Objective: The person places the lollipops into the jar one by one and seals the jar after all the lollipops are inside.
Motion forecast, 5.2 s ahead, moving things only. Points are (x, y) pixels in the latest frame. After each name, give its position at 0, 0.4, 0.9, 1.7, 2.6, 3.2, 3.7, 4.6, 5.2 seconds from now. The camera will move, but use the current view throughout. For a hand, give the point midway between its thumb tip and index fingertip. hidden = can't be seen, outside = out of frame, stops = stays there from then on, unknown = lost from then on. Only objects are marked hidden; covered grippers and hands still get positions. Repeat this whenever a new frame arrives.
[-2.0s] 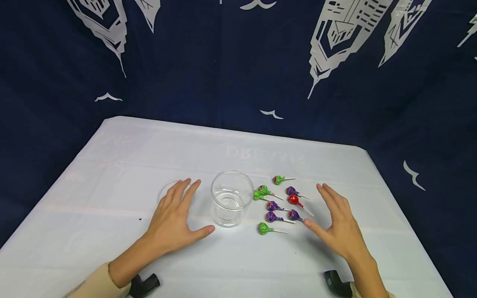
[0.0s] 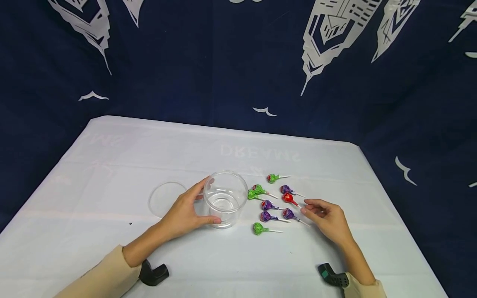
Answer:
red lollipop: (288, 199) (289, 198) (289, 199) (292, 197) (284, 193) (281, 189) (277, 188) (267, 184) (257, 183)
right hand: (308, 207) (305, 209) (306, 210) (310, 206) (305, 201) (302, 196) (298, 195) (289, 191) (281, 189)

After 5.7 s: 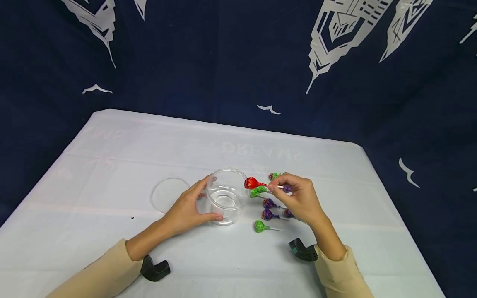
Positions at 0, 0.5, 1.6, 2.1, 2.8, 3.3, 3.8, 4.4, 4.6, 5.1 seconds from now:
red lollipop: (252, 183) (242, 182) (230, 186) (237, 202) stops
right hand: (275, 188) (266, 186) (251, 186) (251, 187) (263, 186) (277, 186) (291, 189) (300, 197) (301, 200) (307, 206)

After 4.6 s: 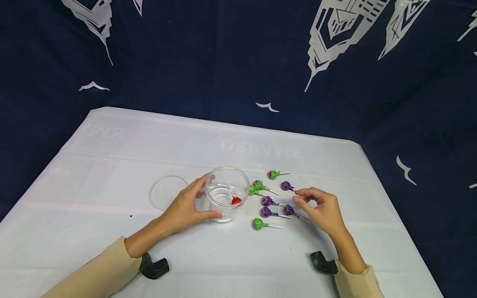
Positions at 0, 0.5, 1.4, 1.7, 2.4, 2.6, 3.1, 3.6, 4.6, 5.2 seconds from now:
purple lollipop: (289, 211) (289, 211) (289, 211) (289, 211) (289, 211) (289, 211) (289, 209) (291, 206) (282, 191) (272, 188)
right hand: (300, 198) (305, 203) (307, 215) (306, 217) (306, 220) (306, 220) (307, 219) (309, 215) (302, 199) (294, 195)

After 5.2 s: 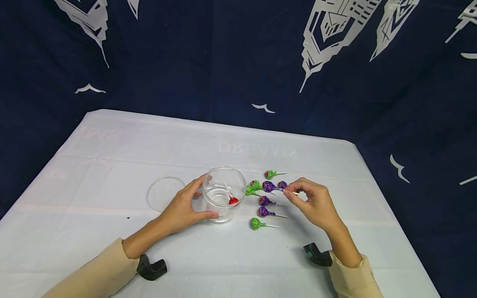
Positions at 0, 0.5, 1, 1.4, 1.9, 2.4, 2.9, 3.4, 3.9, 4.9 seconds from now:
purple lollipop: (269, 187) (261, 183) (249, 180) (237, 181) (230, 183) (226, 188) (213, 210) stops
right hand: (290, 194) (282, 189) (272, 185) (261, 184) (253, 184) (245, 186) (249, 184) (261, 190) (269, 197) (273, 218)

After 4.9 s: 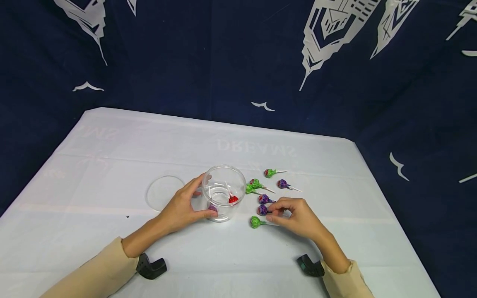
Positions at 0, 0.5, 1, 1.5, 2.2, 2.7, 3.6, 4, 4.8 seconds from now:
green lollipop: (256, 222) (256, 222) (256, 222) (256, 222) (255, 222) (255, 221) (257, 214) (261, 203) (261, 191)
right hand: (273, 216) (272, 222) (272, 225) (273, 226) (272, 227) (272, 227) (275, 220) (280, 211) (282, 200)

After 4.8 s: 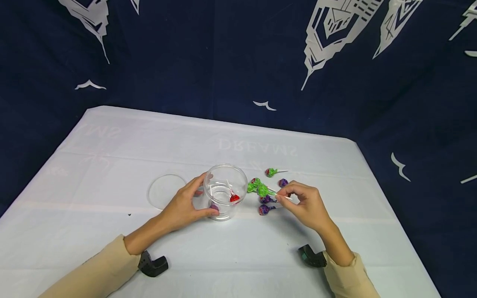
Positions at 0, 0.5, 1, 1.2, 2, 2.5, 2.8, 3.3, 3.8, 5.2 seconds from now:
green lollipop: (263, 190) (256, 185) (245, 184) (239, 184) (229, 192) (221, 204) stops
right hand: (284, 199) (277, 193) (265, 189) (261, 189) (247, 190) (253, 190) (260, 192) (275, 198) (284, 204) (283, 203)

